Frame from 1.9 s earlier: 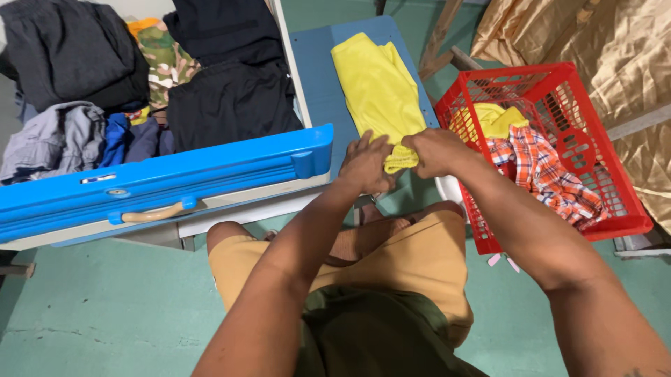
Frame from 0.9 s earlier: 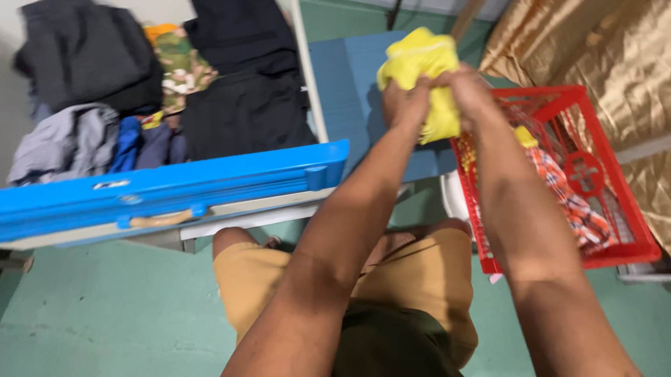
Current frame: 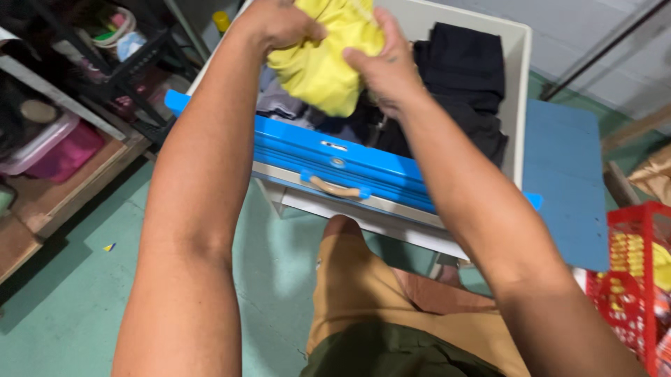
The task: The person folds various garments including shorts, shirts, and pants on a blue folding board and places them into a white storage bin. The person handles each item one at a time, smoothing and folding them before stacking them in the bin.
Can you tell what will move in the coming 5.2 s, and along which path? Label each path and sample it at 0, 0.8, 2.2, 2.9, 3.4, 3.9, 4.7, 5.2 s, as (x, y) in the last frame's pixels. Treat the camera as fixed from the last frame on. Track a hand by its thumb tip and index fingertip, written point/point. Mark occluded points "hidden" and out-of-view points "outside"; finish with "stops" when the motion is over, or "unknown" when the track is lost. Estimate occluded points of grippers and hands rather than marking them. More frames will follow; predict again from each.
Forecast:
yellow shorts: (326, 52) (313, 96) (317, 117) stops
yellow T-shirt: (642, 260) (642, 260) (642, 260) (642, 260) outside outside (656, 280) (631, 259)
left hand: (324, 44)/(324, 24) (331, 123)/(315, 87) (660, 275)/(667, 257) outside/(670, 290) outside outside outside outside
right hand: (348, 58)/(366, 16) (343, 128)/(343, 101) outside (669, 297)/(670, 288) outside outside outside outside

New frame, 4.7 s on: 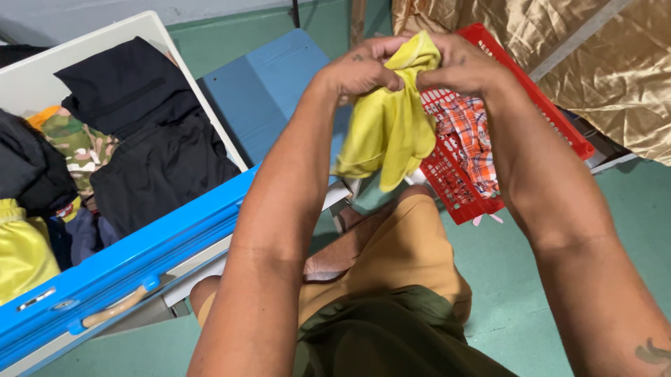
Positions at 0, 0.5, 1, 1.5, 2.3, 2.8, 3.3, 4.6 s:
yellow T-shirt: (390, 117) (372, 115) (360, 108) (323, 97) (286, 104) (276, 112) (289, 117) (284, 101)
left hand: (396, 90)/(418, 52) (366, 90)/(361, 76) (299, 88)/(290, 55) (231, 60)/(225, 54) (269, 140)/(263, 122) (336, 154)/(320, 126) (361, 181)/(357, 146) (336, 188)/(310, 148)
right hand: (425, 74)/(413, 46) (423, 67)/(415, 39) (419, 49)/(410, 38) (356, 7)/outside (370, 127)/(355, 118) (372, 98)/(373, 107) (395, 92)/(381, 87) (273, 139)/(278, 137)

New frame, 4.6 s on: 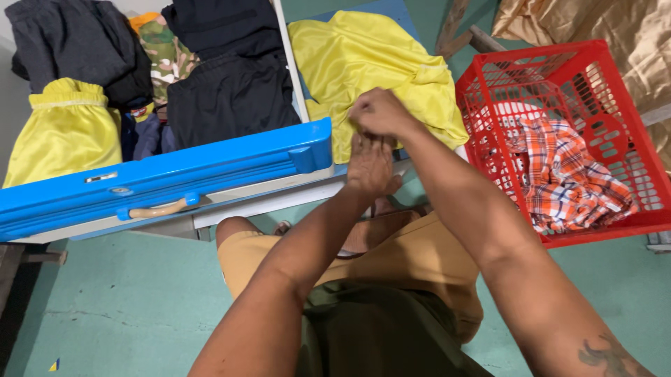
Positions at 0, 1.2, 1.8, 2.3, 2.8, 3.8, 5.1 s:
yellow T-shirt: (372, 79) (379, 91) (405, 41) (482, 26) outside (386, 72) (410, 65)
left hand: (398, 179)/(385, 132) (374, 136)/(332, 135) (439, 27)/(431, 15) (477, 4)/outside outside (401, 100)/(376, 69) (407, 58)/(383, 54)
right hand: (353, 113)/(356, 112) (449, 120)/(459, 114) (440, 80)/outside unknown

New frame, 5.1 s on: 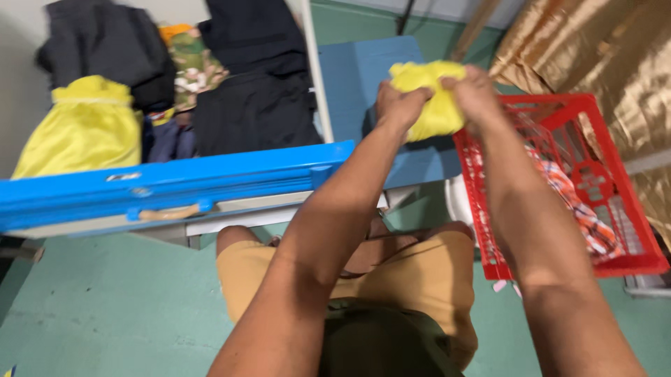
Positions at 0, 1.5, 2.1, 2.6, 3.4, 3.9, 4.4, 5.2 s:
yellow T-shirt: (430, 98) (99, 125) (69, 123) stops
orange plaid shirt: (571, 204) (571, 204) (571, 204) (571, 204) (571, 204) (566, 214) (582, 198) (431, 114)
left hand: (428, 91)/(404, 84) (140, 151)/(101, 113) (244, 117)/(237, 89) (378, 123)/(386, 98) (521, 198)/(525, 183) (528, 218)/(533, 205) (561, 178)/(568, 165) (418, 75)/(407, 67)
right hand: (444, 81)/(441, 77) (153, 155)/(146, 128) (252, 113)/(245, 89) (395, 113)/(393, 98) (528, 200)/(527, 191) (537, 243)/(572, 227) (642, 191)/(630, 172) (489, 73)/(488, 59)

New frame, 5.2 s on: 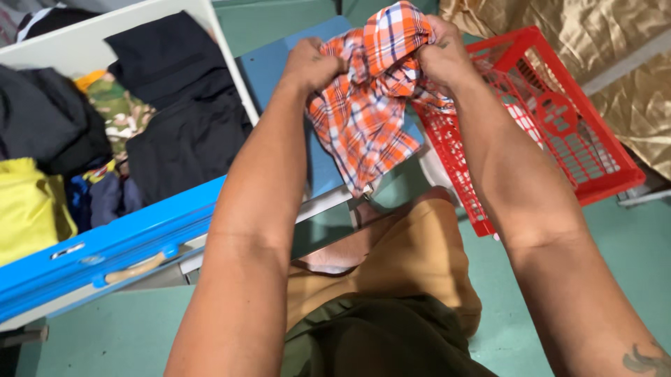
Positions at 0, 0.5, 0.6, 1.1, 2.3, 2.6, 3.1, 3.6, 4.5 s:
orange plaid shirt: (369, 96) (343, 94) (342, 84) (375, 78) (399, 63) (412, 65) (387, 77) (372, 70) (334, 33)
left hand: (340, 64)/(328, 57) (289, 56)/(276, 55) (281, 45)/(272, 45) (344, 88)/(335, 79) (361, 26)/(339, 20) (342, 27)/outside (318, 37)/(313, 31) outside/(342, 10) (324, 11)/outside
right hand: (409, 43)/(403, 29) (412, 31)/(403, 10) (426, 18)/outside outside (423, 4)/outside (433, 22)/outside outside outside outside

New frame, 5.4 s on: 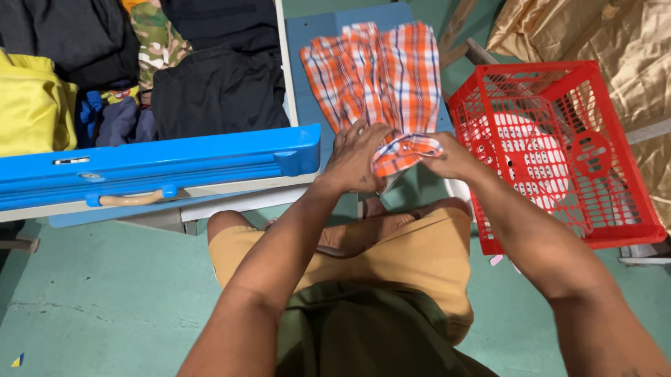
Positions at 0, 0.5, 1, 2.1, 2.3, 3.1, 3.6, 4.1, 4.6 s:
orange plaid shirt: (377, 92) (391, 91) (384, 97) (393, 89) (395, 90) (391, 93) (398, 110) (392, 103) (337, 17)
left hand: (377, 179)/(383, 138) (374, 90)/(353, 82) (402, 144)/(384, 104) (346, 102)/(355, 99) (355, 99)/(361, 107) (387, 135)/(388, 109) (396, 148)/(389, 125) (393, 97)/(365, 101) (318, 11)/(296, 20)
right hand: (418, 161)/(408, 149) (433, 65)/(442, 43) (403, 116)/(407, 98) (371, 138)/(372, 74) (383, 138)/(370, 99) (418, 133)/(422, 99) (423, 128)/(414, 123) (412, 92)/(418, 93) outside

